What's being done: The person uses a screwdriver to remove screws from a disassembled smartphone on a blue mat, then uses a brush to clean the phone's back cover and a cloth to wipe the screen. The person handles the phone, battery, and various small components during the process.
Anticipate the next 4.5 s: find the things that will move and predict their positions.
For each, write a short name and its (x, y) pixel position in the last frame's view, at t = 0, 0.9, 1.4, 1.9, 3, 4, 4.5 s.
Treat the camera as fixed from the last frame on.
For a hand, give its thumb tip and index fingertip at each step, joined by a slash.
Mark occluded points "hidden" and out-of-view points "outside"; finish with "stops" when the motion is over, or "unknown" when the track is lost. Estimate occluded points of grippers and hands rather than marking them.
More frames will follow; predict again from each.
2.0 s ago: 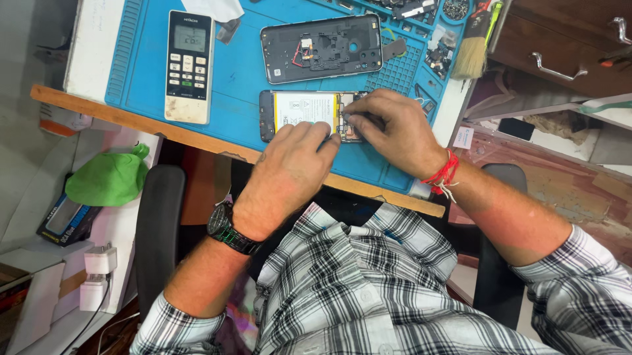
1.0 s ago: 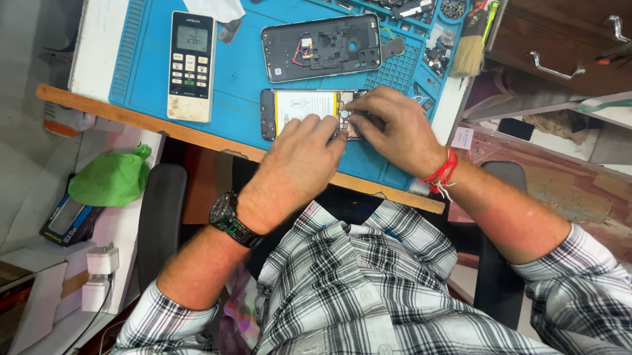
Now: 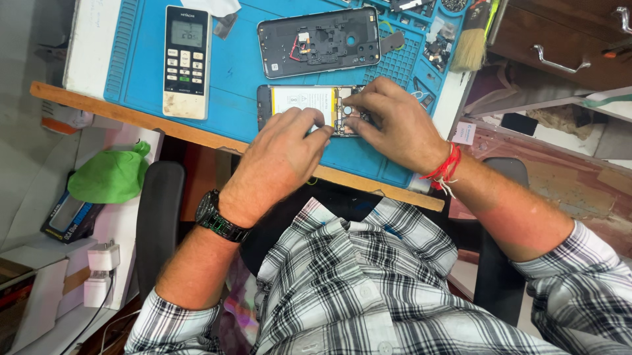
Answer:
black motherboard cover plate: (331, 42) (331, 42) (331, 42) (331, 42) (331, 57) (388, 86) (356, 102)
left hand: (326, 146)/(328, 132) (335, 144)/(332, 134) (336, 144)/(333, 140) (339, 144)/(334, 136) (346, 65)/(335, 50) (332, 139)/(339, 95) (347, 140)/(339, 92)
right hand: (349, 125)/(346, 103) (345, 122)/(346, 101) (347, 126)/(343, 102) (365, 106)/(359, 92) (391, 91)/(397, 52) (410, 106)/(409, 92) (377, 131)/(370, 113)

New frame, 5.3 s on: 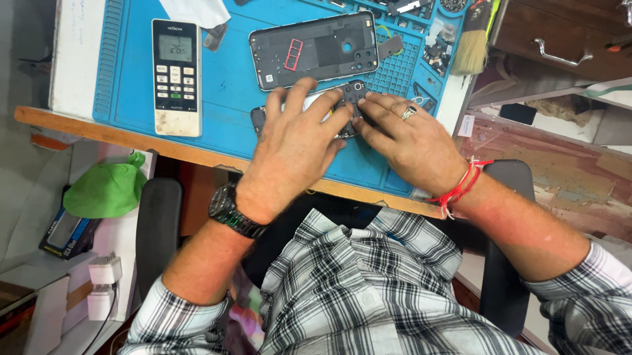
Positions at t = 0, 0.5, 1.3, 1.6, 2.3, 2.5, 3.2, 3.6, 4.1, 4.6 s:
opened smartphone with exposed battery: (311, 112) (313, 117) (310, 117) (311, 117) (310, 113) (307, 115) (323, 111) (324, 111) (322, 111) (316, 113)
black motherboard cover plate: (352, 105) (351, 109) (349, 108) (351, 109) (351, 105) (349, 104) (366, 102) (369, 102) (365, 104) (360, 106)
paintbrush with red handle: (476, 29) (476, 29) (476, 29) (476, 29) (476, 29) (476, 29) (476, 29) (476, 29) (476, 29) outside
left hand: (341, 145)/(349, 108) (330, 158)/(339, 126) (336, 157)/(344, 128) (338, 159)/(343, 129) (342, 160)/(348, 126) (347, 156)/(348, 122) (357, 150)/(363, 123) (359, 148)/(365, 122) (353, 147)/(362, 122) (348, 148)/(356, 122)
right hand: (376, 137)/(358, 119) (380, 143)/(354, 120) (384, 148)/(359, 124) (389, 157)/(363, 130) (406, 142)/(380, 123) (424, 132)/(410, 114) (572, 17)/(577, 2) outside (587, 26)/(584, 19) (469, 24)/outside

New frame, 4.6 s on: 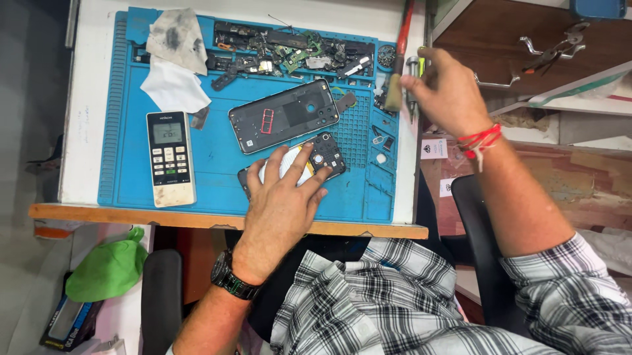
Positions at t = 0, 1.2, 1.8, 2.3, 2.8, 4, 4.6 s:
grey precision screwdriver: (412, 87) (394, 78) (294, 93) (294, 92) (352, 96) (350, 100) (325, 120)
paintbrush with red handle: (399, 61) (374, 73) stops
right hand: (404, 80)/(423, 51) (405, 76)/(413, 32) (293, 112)/(302, 52) (294, 110)/(308, 54) (342, 106)/(371, 61) (340, 109)/(374, 68) (330, 125)/(327, 107)

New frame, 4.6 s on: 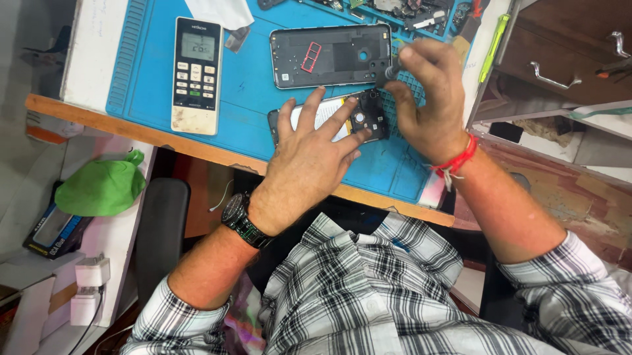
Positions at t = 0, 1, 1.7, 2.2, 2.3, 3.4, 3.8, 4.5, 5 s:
grey precision screwdriver: (391, 74) (392, 74) (391, 71) (397, 69) (397, 68) (303, 26) (325, 20) (458, 67) (452, 68)
left hand: (357, 157)/(365, 137) (357, 156)/(365, 135) (354, 154)/(364, 133) (354, 158)/(359, 132) (351, 158)/(357, 134) (348, 153)/(355, 133) stops
right hand: (390, 82)/(405, 56) (391, 80)/(409, 50) (390, 80)/(409, 47) (398, 77)/(418, 42) (398, 77)/(418, 44) (305, 48)/outside (320, 34)/outside (444, 72)/(457, 55) (439, 84)/(498, 37)

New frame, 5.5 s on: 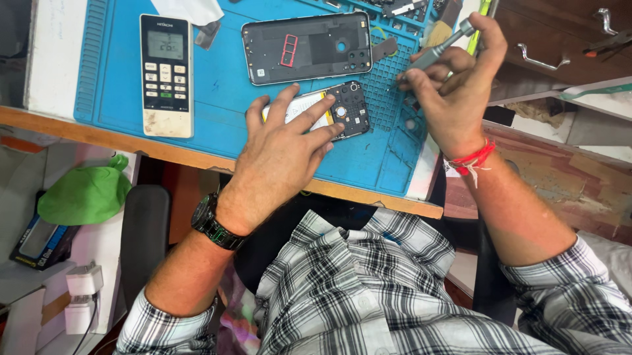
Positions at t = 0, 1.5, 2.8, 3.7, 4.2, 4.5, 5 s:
grey precision screwdriver: (427, 60) (339, 104) (427, 89) (392, 88) (363, 99) (364, 98) (368, 94)
left hand: (328, 149)/(337, 131) (329, 148)/(339, 129) (326, 147)/(334, 131) (327, 146)/(332, 114) stops
right hand: (416, 73)/(472, 29) (342, 112)/(342, 85) (418, 102)/(470, 56) (385, 107)/(433, 56) (354, 118)/(391, 65) (356, 119)/(395, 67) (355, 114)/(397, 60)

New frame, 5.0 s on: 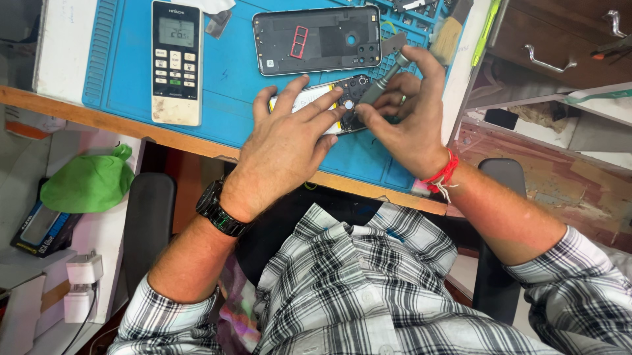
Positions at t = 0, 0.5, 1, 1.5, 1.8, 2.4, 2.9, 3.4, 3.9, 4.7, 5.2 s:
grey precision screwdriver: (376, 90) (374, 88) (362, 114) (361, 112) (363, 110) (423, 56) (424, 50) (427, 52) (413, 69) (402, 77) (398, 83)
left hand: (335, 140)/(343, 110) (335, 141)/(343, 111) (334, 142)/(341, 112) (333, 140)/(340, 111) (332, 141)/(339, 113) (333, 140)/(340, 112) (335, 141)/(342, 109) (334, 141)/(341, 109) (346, 159)/(352, 125) stops
right hand: (363, 110)/(407, 56) (362, 104)/(408, 50) (351, 130)/(361, 105) (357, 122)/(375, 100) (357, 118)/(376, 94) (407, 74)/(475, 27) (414, 70)/(471, 20) (418, 72)/(474, 23) (405, 85)/(456, 34) (390, 96)/(440, 49) (386, 103)/(433, 59)

